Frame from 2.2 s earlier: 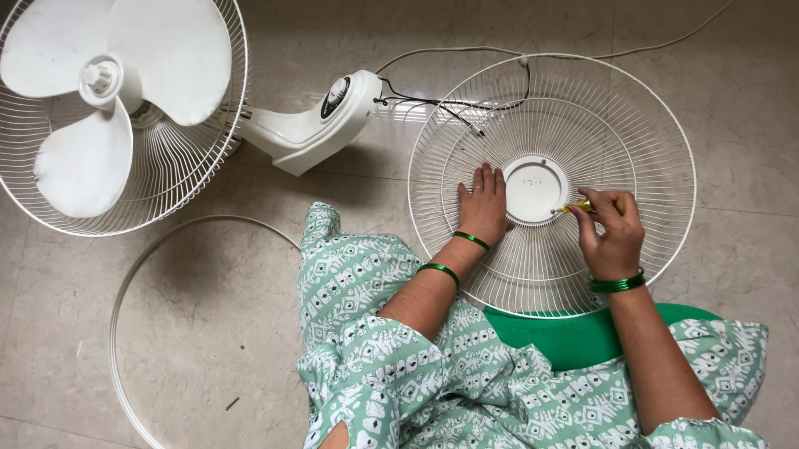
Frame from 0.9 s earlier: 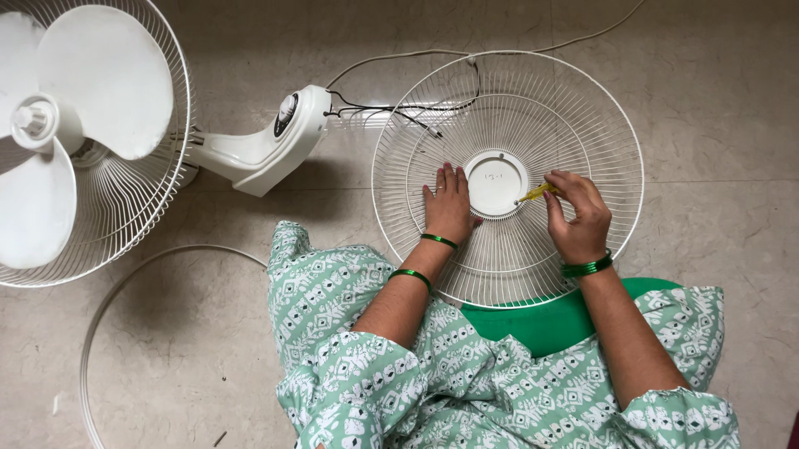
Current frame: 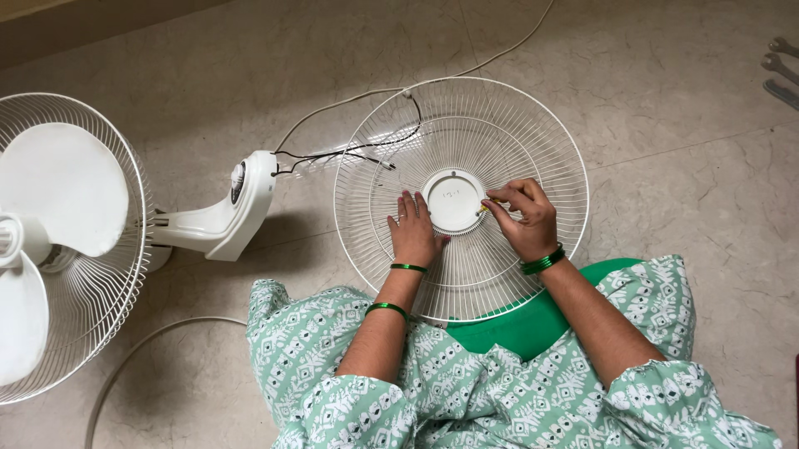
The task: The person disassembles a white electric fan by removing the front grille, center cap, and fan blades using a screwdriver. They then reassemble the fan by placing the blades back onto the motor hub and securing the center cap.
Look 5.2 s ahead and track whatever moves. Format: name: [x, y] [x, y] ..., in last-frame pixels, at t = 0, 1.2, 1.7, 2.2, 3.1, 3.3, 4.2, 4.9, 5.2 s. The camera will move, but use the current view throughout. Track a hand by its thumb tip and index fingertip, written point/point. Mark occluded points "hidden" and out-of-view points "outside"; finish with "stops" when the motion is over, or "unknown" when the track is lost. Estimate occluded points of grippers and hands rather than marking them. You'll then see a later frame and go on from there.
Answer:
yellow-handled screwdriver: [492, 205] [478, 156] [475, 159] [464, 158] [463, 155] [464, 153] [466, 160] stops
right hand: [486, 204]/[489, 193] [488, 157]/[493, 139] [482, 160]/[486, 145] [463, 159]/[471, 144] [471, 153]/[463, 135] [467, 155]/[467, 133] [478, 148]/[477, 138] [481, 150]/[489, 134] [485, 150]/[487, 132]

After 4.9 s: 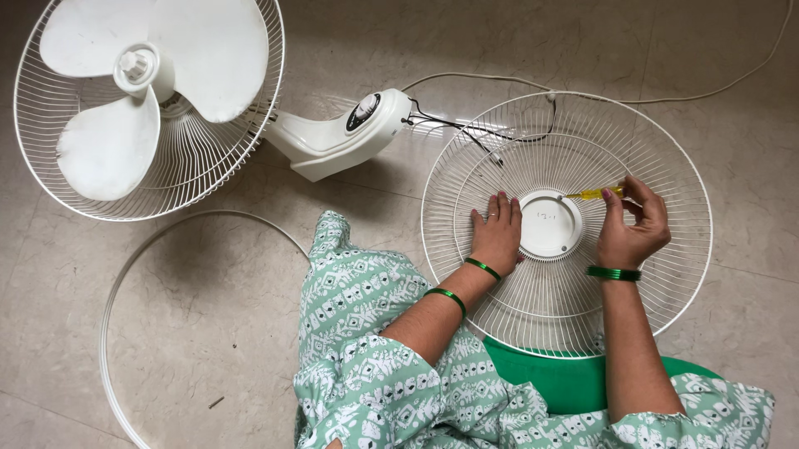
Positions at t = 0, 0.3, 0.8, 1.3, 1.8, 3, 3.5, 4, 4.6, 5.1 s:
yellow-handled screwdriver: [593, 195] [595, 192] [562, 219] [551, 219] [551, 218] [536, 217] [529, 213] [507, 179] [513, 195] [513, 196]
left hand: [522, 259]/[513, 199] [523, 259]/[513, 199] [515, 253]/[513, 198] [516, 254]/[513, 199] [516, 253]/[513, 199] [530, 214]/[542, 172] [531, 210]/[555, 178] [499, 173]/[501, 161] [506, 182]/[502, 177] [512, 183]/[502, 181]
right hand: [608, 191]/[626, 179] [614, 192]/[627, 175] [579, 220]/[588, 208] [562, 219]/[571, 208] [562, 220]/[571, 209] [548, 222]/[549, 206] [548, 228]/[568, 196] [524, 286]/[531, 266] stops

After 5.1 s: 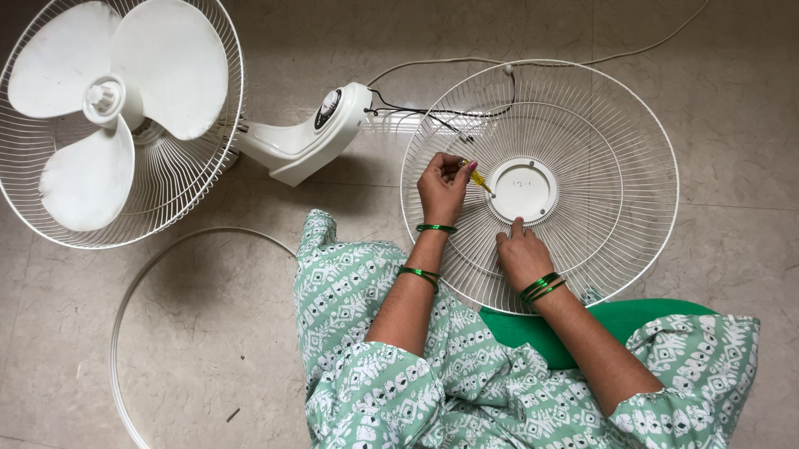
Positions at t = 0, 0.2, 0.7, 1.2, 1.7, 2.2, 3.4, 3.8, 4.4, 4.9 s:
yellow-handled screwdriver: [477, 177] [477, 177] [478, 177] [480, 178] [482, 181] [498, 182] [496, 177] [495, 178] [491, 174] [508, 188]
left hand: [474, 165]/[465, 164] [475, 165]/[466, 163] [479, 167]/[468, 166] [481, 167]/[469, 167] [485, 171]/[470, 171] [513, 185]/[502, 159] [505, 183]/[508, 164] [501, 181]/[499, 172] [494, 180]/[498, 167] [524, 194]/[508, 184]
right hand: [504, 259]/[506, 239] [503, 260]/[506, 239] [502, 260]/[503, 239] [503, 259]/[505, 240] [504, 257]/[504, 240] [510, 254]/[505, 239] [507, 253]/[506, 240] [509, 254]/[506, 240] [509, 255]/[507, 240] [518, 216]/[534, 178]

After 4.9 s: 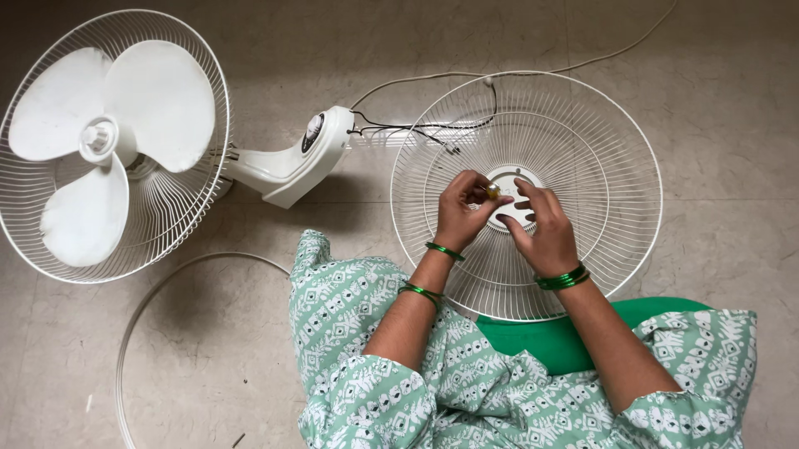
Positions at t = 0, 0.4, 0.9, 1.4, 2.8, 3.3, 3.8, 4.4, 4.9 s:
yellow-handled screwdriver: [492, 193] [520, 208] [552, 203] [546, 202] [545, 212] [556, 205] [565, 203] stops
left hand: [507, 199]/[491, 190] [513, 216]/[514, 201] [476, 243]/[465, 182] stops
right hand: [503, 220]/[515, 182] [522, 212]/[525, 195] [559, 196]/[572, 185] [550, 196]/[563, 188] [545, 214]/[558, 206] [567, 199]/[584, 194] [590, 195]/[599, 189] stops

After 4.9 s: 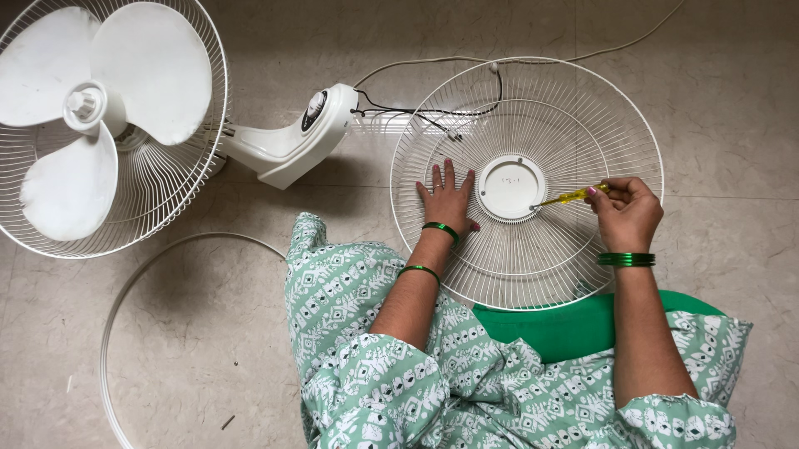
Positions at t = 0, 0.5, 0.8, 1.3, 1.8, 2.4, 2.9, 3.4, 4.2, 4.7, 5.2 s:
yellow-handled screwdriver: [569, 196] [561, 200] [558, 202] [555, 203] [556, 200] [565, 168] [550, 165] [541, 170] [551, 156] [536, 168] [504, 188]
right hand: [593, 190]/[604, 184] [574, 190]/[591, 196] [569, 196]/[585, 201] [559, 195]/[576, 202] [565, 199]/[567, 188] [578, 172]/[588, 158] [562, 172]/[569, 160] [549, 178]/[550, 167] [559, 166]/[565, 153] [549, 172]/[553, 160] [522, 193]/[524, 180]

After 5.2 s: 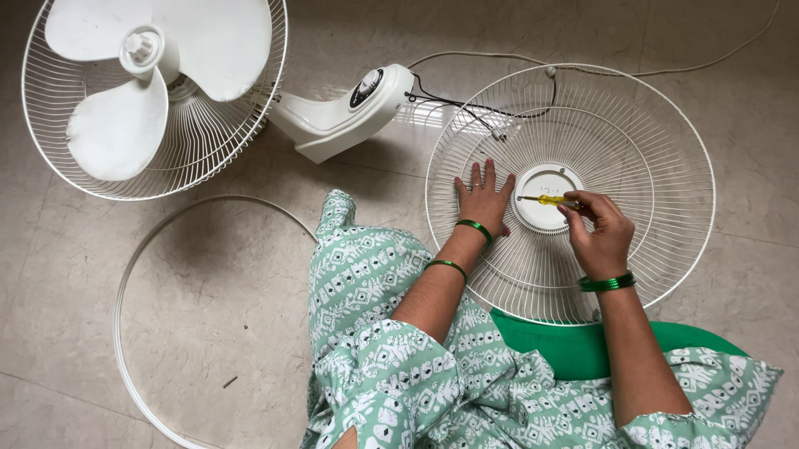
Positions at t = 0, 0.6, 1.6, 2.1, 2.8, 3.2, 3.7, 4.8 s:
yellow-handled screwdriver: [548, 200] [548, 200] [532, 191] [535, 189] [542, 192] [539, 193] [529, 197] [635, 197]
left hand: [504, 235]/[513, 173] [505, 234]/[513, 173] [507, 235]/[515, 174] [507, 237]/[514, 175] [506, 237]/[514, 174] [506, 237]/[514, 174] [507, 236]/[515, 174] [512, 200]/[517, 196]
right hand: [565, 207]/[570, 194] [559, 207]/[565, 194] [521, 199]/[533, 172] [543, 190]/[546, 168] [552, 194]/[559, 176] [547, 195]/[554, 178] [532, 204]/[527, 186] [648, 196]/[670, 182]

